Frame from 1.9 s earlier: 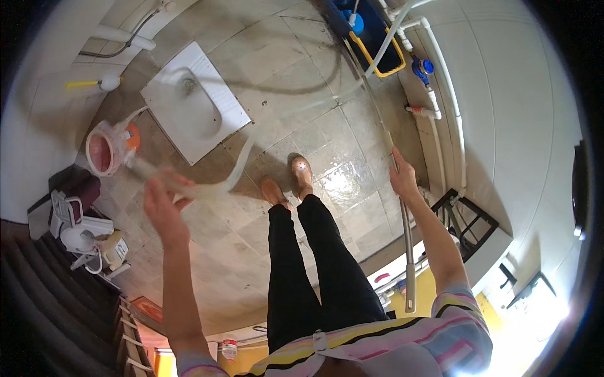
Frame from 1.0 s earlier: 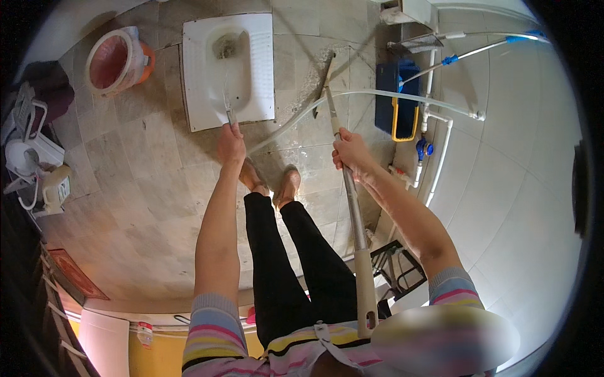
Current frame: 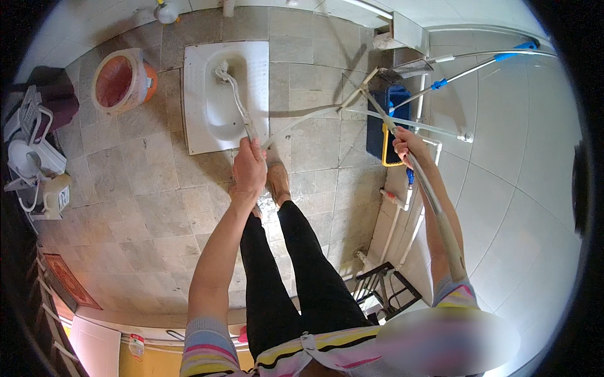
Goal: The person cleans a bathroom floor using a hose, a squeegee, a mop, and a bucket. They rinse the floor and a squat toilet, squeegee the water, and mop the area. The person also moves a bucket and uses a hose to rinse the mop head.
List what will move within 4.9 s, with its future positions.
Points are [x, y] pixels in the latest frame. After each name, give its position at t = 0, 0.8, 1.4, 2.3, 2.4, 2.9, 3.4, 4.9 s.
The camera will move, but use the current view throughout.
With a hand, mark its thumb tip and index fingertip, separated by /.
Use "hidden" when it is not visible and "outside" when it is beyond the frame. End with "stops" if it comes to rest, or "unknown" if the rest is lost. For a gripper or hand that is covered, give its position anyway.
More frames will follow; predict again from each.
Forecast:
translucent water hose: [307, 117] [299, 118] [286, 121] [277, 128] [280, 128] [280, 126] [270, 136] [250, 184]
long-handled floor squeegee: [396, 132] [318, 124] [328, 103] [269, 67] [250, 53] [279, 91] [268, 90] [159, 235]
left hand: [257, 138]/[257, 145] [241, 121]/[240, 129] [239, 133]/[238, 139] [236, 144]/[244, 153] [240, 142]/[249, 151] [246, 141]/[252, 148] [251, 148]/[259, 156] [254, 172]/[261, 168]
right hand: [396, 131]/[397, 128] [311, 123]/[308, 114] [326, 109]/[324, 95] [282, 76]/[261, 61] [252, 63]/[234, 46] [333, 110]/[306, 92] [321, 106]/[291, 92] [178, 218]/[160, 228]

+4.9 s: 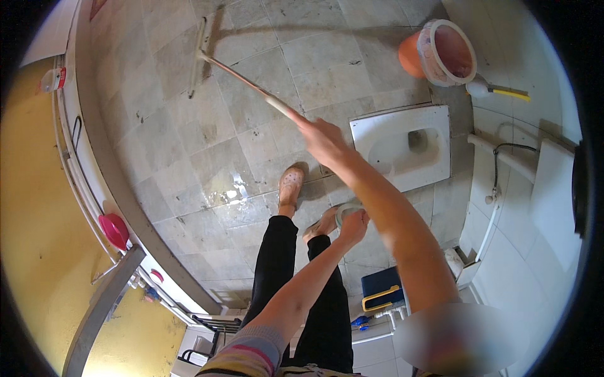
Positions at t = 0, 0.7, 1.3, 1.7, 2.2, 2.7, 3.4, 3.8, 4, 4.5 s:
translucent water hose: [347, 206] [378, 214] [392, 225] [382, 212] [379, 198] [376, 197] [392, 213] [391, 212] [389, 211] [377, 204]
long-handled floor squeegee: [274, 102] [411, 188] [432, 223] [434, 186] [419, 107] [391, 47] [453, 185] [462, 132] [438, 205] [409, 142]
orange bin with plastic liner: [439, 54] [439, 54] [439, 54] [452, 49] [451, 12] stops
left hand: [370, 213]/[368, 215] [375, 223]/[367, 227] [383, 231]/[371, 234] [379, 219]/[368, 223] [381, 206]/[371, 214] [368, 198]/[361, 207] [392, 226]/[378, 229] [383, 223]/[371, 226] [377, 223]/[365, 226] [381, 226]/[370, 229]
right hand: [311, 135]/[289, 104] [423, 242]/[428, 221] [433, 278]/[442, 261] [431, 225]/[438, 208] [430, 167]/[437, 143] [404, 77]/[403, 61] [456, 238]/[464, 222] [461, 156]/[465, 146] [435, 241]/[443, 225] [423, 209]/[429, 185]

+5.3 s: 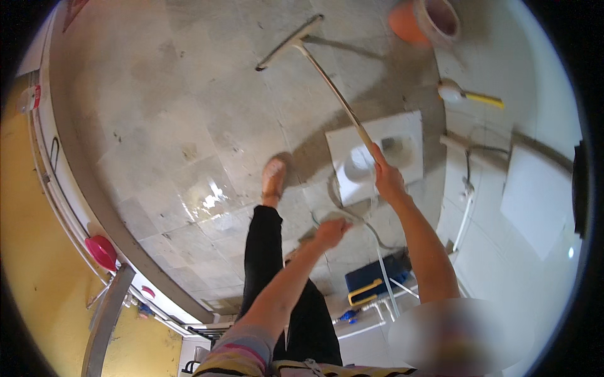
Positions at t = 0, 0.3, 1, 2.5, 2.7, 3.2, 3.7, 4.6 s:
translucent water hose: [349, 216] [358, 224] [318, 223] [333, 208] [347, 212] [351, 213] [371, 220] [388, 227]
long-handled floor squeegee: [354, 121] [401, 211] [287, 155] [347, 141] [391, 191] [383, 158] [412, 218] [390, 240]
left hand: [351, 225]/[342, 228] [353, 235]/[344, 233] [353, 250]/[343, 249] [346, 241]/[339, 240] [348, 233]/[338, 233] [344, 231]/[333, 229] [345, 229]/[335, 227] [345, 219]/[333, 220]
right hand: [377, 166]/[376, 143] [409, 258]/[414, 241] [313, 188]/[303, 165] [362, 189]/[364, 168] [394, 248]/[403, 231] [385, 199]/[389, 177] [402, 251]/[411, 240] [383, 253]/[389, 245]

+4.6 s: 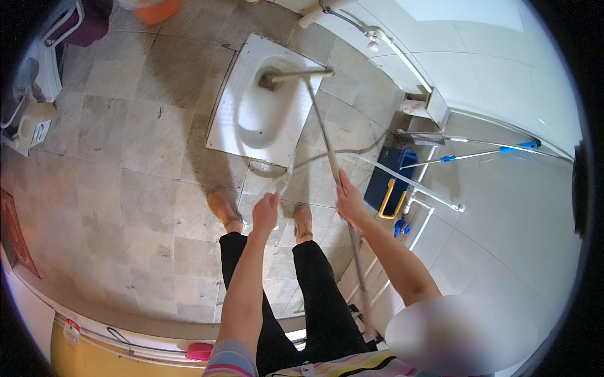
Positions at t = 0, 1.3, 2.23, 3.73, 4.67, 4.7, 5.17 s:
translucent water hose: [326, 156] [330, 156] [325, 156] [311, 158] [333, 157] [325, 154] [365, 167]
long-handled floor squeegee: [334, 168] [369, 159] [366, 180] [354, 172] [370, 218] [369, 224] [388, 281]
left hand: [277, 194]/[274, 201] [282, 170]/[281, 177] [272, 181]/[270, 188] [246, 132]/[249, 146] [275, 150]/[268, 154] [273, 149]/[267, 151] [327, 168]/[310, 169]
right hand: [339, 186]/[341, 171] [364, 172]/[361, 156] [361, 174]/[360, 172] [371, 231]/[374, 210] [351, 270]/[356, 252] [350, 270]/[354, 252] [368, 323]/[372, 309]

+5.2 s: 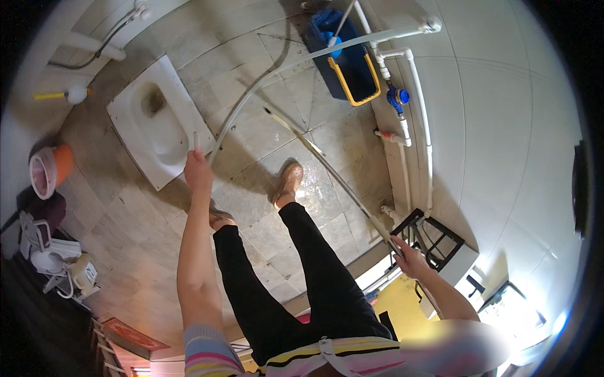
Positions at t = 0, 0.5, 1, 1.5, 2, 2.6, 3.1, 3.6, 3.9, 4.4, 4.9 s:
translucent water hose: [250, 92] [309, 70] [314, 62] [305, 54] [308, 55] [308, 53] [338, 64] [335, 64] [327, 82] [359, 71] [357, 50]
long-handled floor squeegee: [363, 209] [450, 182] [467, 146] [453, 125] [459, 114] stops
left hand: [199, 145]/[199, 153] [343, 90]/[325, 102] [362, 77]/[363, 94] [366, 77]/[366, 94] [361, 77]/[363, 92] [364, 56]/[369, 73] [363, 150]/[354, 123] [353, 119]/[346, 113] [390, 112]/[381, 109] [407, 100]/[399, 92] [346, 54]/[342, 45]
right hand: [396, 257]/[394, 236] [439, 217]/[435, 204] [443, 171]/[440, 160] [435, 170]/[433, 161] [418, 166]/[413, 150] [359, 139]/[360, 140] [389, 84]/[385, 97] [407, 74]/[398, 75] [398, 73]/[387, 71] [407, 92]/[406, 65] [415, 64]/[420, 53]

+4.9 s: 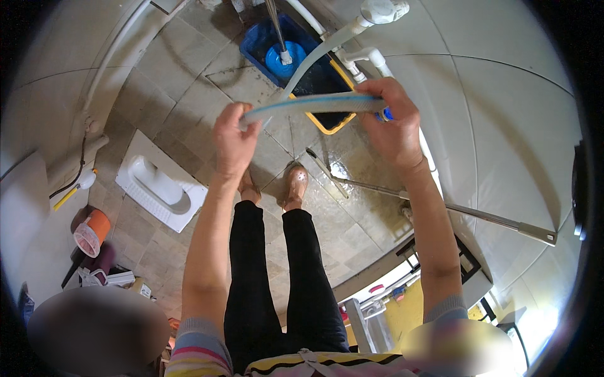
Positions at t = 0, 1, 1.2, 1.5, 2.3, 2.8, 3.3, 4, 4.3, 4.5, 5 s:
translucent water hose: [274, 109] [377, 26] [385, 28] [330, 60] [344, 42] stops
mop with blue and steel handle: [273, 11] [273, 11] [273, 11] [273, 11] outside [255, 27] [253, 56] [247, 64] [244, 65] [247, 65] [217, 72]
left hand: [262, 120]/[252, 111] [335, 6]/outside [344, 8]/[348, 2] [323, 20]/[317, 7] outside [178, 2]/[167, 4] unknown
right hand: [362, 108]/[366, 88] [393, 64]/[402, 60] [402, 69]/[411, 62] [412, 26]/[422, 10] [343, 228]/[341, 220] [256, 153]/[247, 152] [239, 56]/[224, 65] [237, 76]/[231, 88] [238, 76]/[229, 86] [244, 72]/[239, 81] [317, 87]/[327, 62]

